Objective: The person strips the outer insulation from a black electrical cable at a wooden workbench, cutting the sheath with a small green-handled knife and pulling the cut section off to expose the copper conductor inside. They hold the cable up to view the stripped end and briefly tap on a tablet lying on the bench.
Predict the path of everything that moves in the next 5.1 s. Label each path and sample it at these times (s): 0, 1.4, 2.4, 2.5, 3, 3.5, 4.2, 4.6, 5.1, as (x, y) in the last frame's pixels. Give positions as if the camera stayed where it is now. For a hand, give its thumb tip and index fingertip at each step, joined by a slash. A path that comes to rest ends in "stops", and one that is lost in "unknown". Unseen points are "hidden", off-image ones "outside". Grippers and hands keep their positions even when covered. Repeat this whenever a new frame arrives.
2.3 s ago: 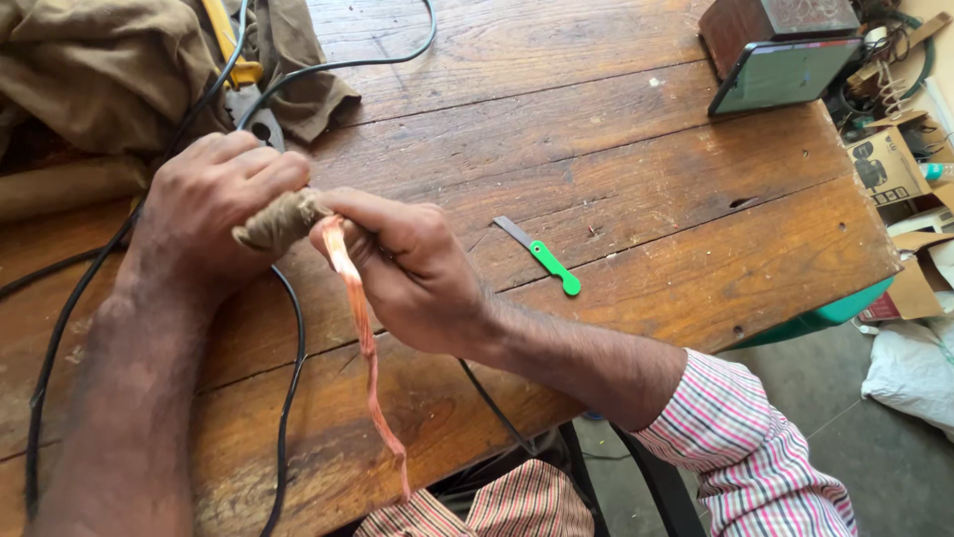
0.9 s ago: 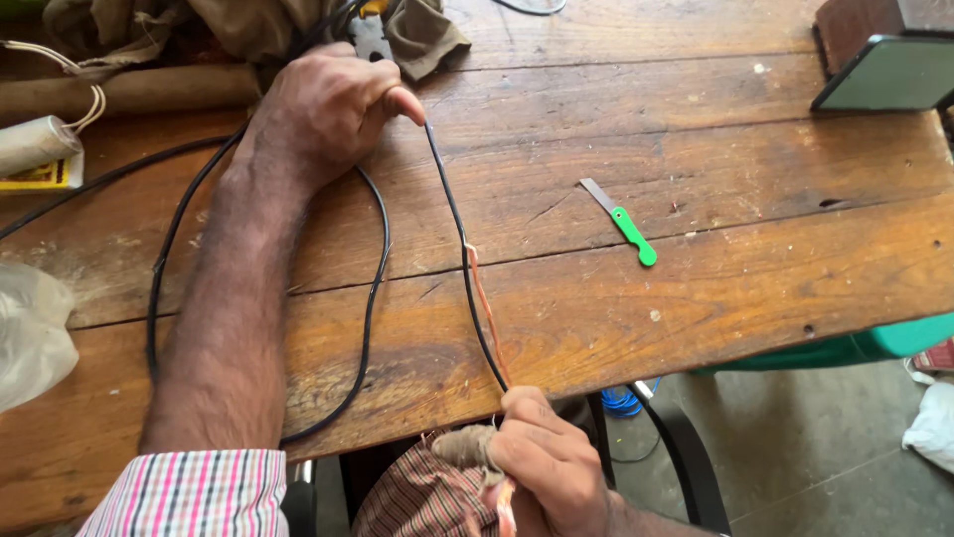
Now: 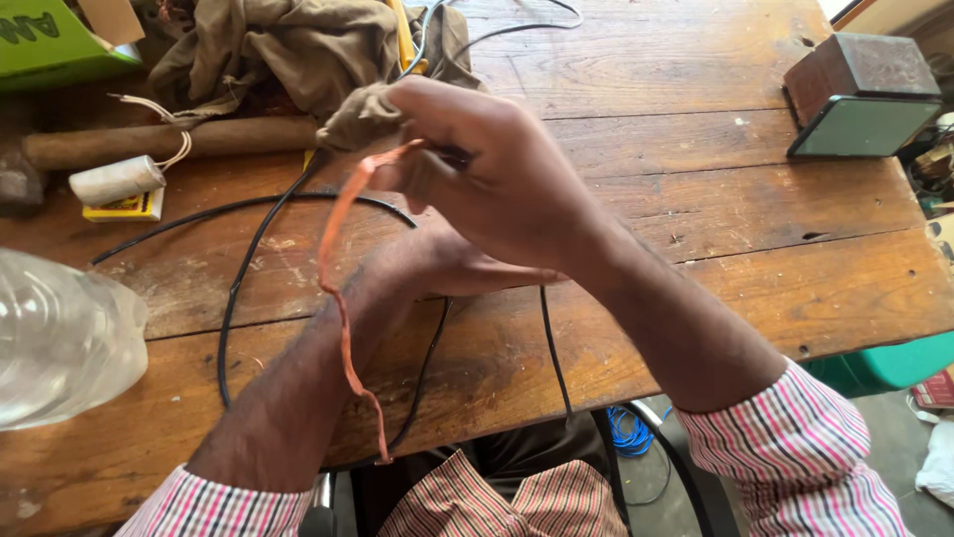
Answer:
black cable with stripped copper end: (447, 157) (603, 195) (484, 220) (480, 223) (503, 223) (553, 193) (514, 209) (509, 235) (500, 235)
small green-handled knife: (623, 250) (623, 250) (623, 250) (623, 250) (635, 232) (623, 321) (863, 322) (832, 286) (558, 247)
left hand: (500, 231)/(499, 190) (589, 246)/(618, 237) (501, 208)/(479, 198) (483, 201)/(482, 196) (505, 218)/(511, 192) (516, 187)/(531, 172) (503, 196)/(517, 180) (502, 222)/(493, 221) (491, 228)/(483, 228)
right hand: (376, 174)/(364, 134) (618, 292)/(594, 265) (609, 176)/(615, 157) (621, 225)/(632, 197) (635, 247)/(641, 225) (631, 329)/(638, 272) (862, 326)/(915, 320) (825, 294)/(844, 287) (555, 241)/(546, 213)

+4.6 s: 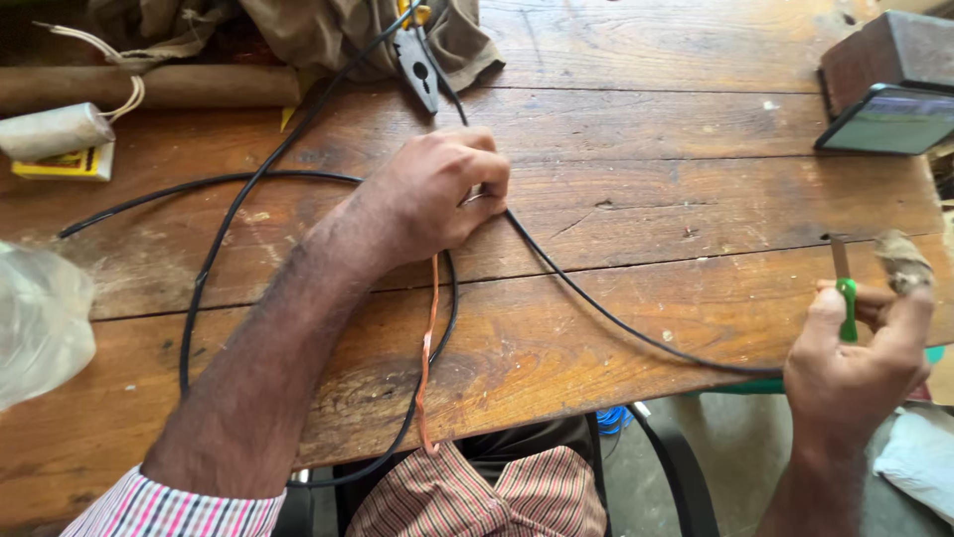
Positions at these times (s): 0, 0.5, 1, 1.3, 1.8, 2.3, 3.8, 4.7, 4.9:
black cable with stripped copper end: (510, 215) (500, 217) (491, 223) (490, 230) (492, 229) (492, 227) (482, 226) stops
small green-handled knife: (847, 292) (564, 235) (558, 256) (551, 267) (553, 266) (549, 263) hidden (534, 283) hidden
left hand: (504, 202)/(494, 200) (491, 208)/(483, 207) (481, 226)/(473, 220) (468, 233)/(466, 230) (472, 231)/(470, 225) (473, 230)/(468, 226) (473, 227)/(465, 214) stops
right hand: (837, 300)/(858, 294) (560, 229)/(553, 196) (533, 236)/(531, 209) (534, 261)/(525, 228) (533, 259)/(529, 230) (527, 257)/(524, 230) (510, 276)/(513, 253) stops

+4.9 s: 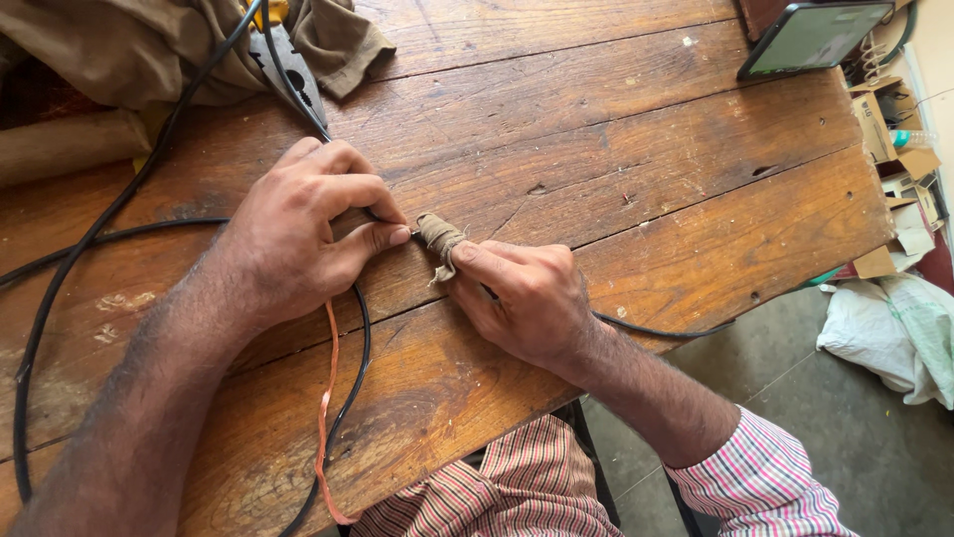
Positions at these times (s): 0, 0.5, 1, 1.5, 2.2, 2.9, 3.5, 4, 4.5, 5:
right hand: (455, 275)/(453, 259) (459, 278)/(456, 260) (466, 286)/(465, 270) (475, 273)/(466, 245) (464, 255)/(456, 239) (451, 275)/(442, 245) (464, 272)/(461, 252) (482, 264)/(481, 234) (458, 247)/(457, 224) (461, 250)/(458, 224)

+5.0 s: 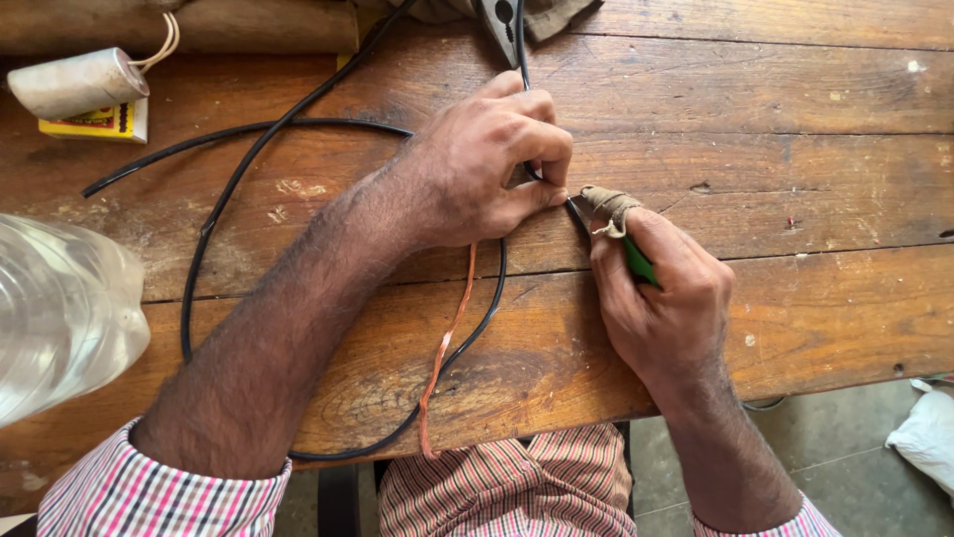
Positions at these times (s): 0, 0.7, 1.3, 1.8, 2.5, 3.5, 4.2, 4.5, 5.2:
small green-handled knife: (629, 252) (631, 262) (634, 270) (629, 266) (625, 270) (638, 278) (646, 300) (645, 304) (653, 323)
right hand: (604, 228)/(608, 201) (597, 239)/(602, 219) (609, 246)/(608, 216) (601, 229)/(601, 198) (599, 234)/(598, 202) (610, 254)/(616, 237) (612, 276)/(620, 254) (611, 278)/(620, 257) (623, 297)/(631, 276)

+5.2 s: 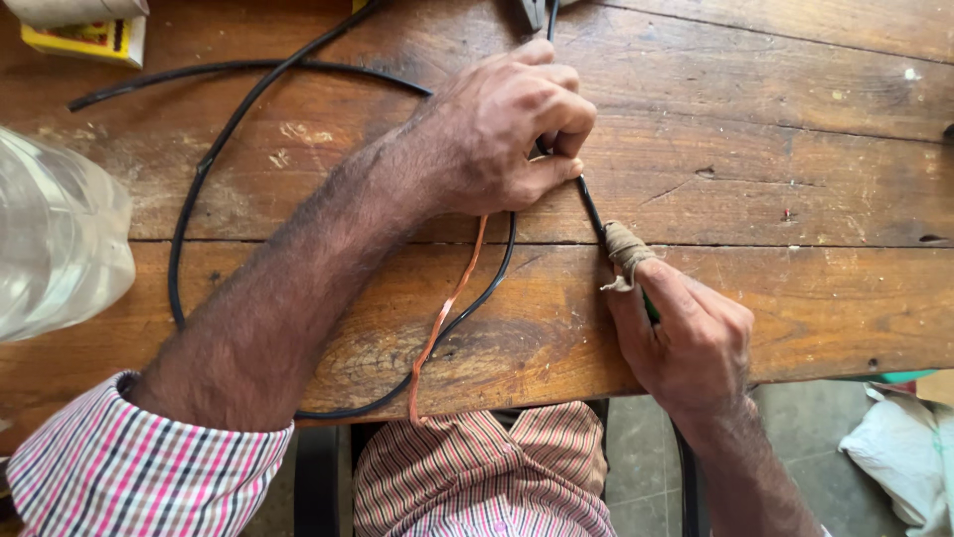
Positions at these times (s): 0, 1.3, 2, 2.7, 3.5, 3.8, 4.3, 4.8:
black cable with stripped copper end: (581, 183) (580, 182) (597, 246) stops
small green-handled knife: (648, 304) (677, 326) (654, 326) (658, 326) (655, 338) (653, 342) (655, 355) (662, 363)
left hand: (574, 172)/(546, 156) (567, 170)/(535, 156) (600, 239)/(567, 194) (606, 241)/(577, 191) (604, 234)/(575, 188) (606, 231)/(574, 189) (607, 226)/(571, 184) (611, 225)/(574, 185)
right hand: (621, 278)/(631, 257) (658, 302)/(660, 265) (632, 305)/(643, 271) (637, 301)/(645, 266) (630, 313)/(637, 268) (629, 318)/(642, 296) (630, 328)/(644, 308) (637, 335)/(651, 318)

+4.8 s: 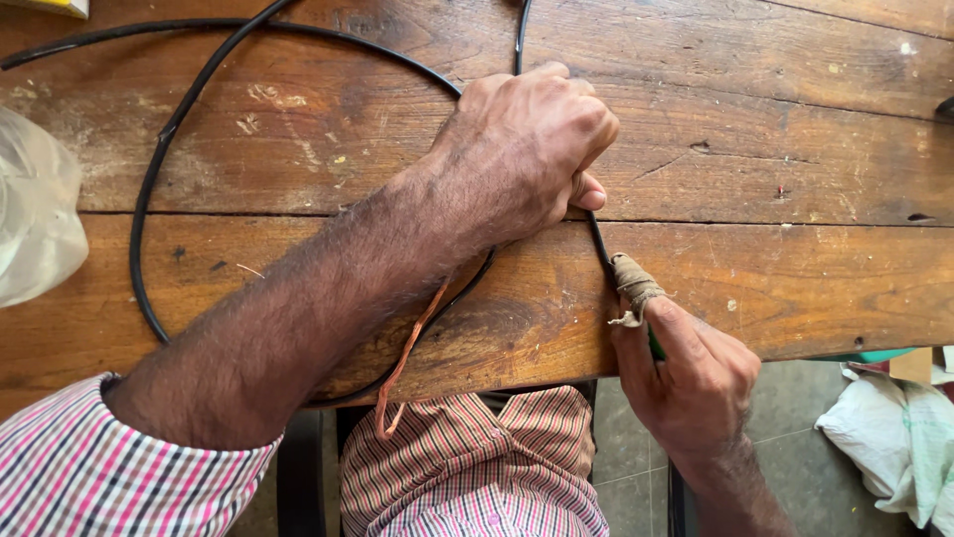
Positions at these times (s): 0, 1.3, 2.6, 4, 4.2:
small green-handled knife: (653, 343) (672, 369) (683, 403) (685, 419) (686, 422)
left hand: (602, 202)/(564, 161) (596, 203)/(559, 160) (595, 195)/(541, 171) (592, 196)/(535, 158) (594, 192)/(531, 158)
right hand: (627, 316)/(642, 297) (640, 342)/(653, 319) (657, 383)/(666, 362) (654, 389)/(675, 400) (663, 393)/(681, 402)

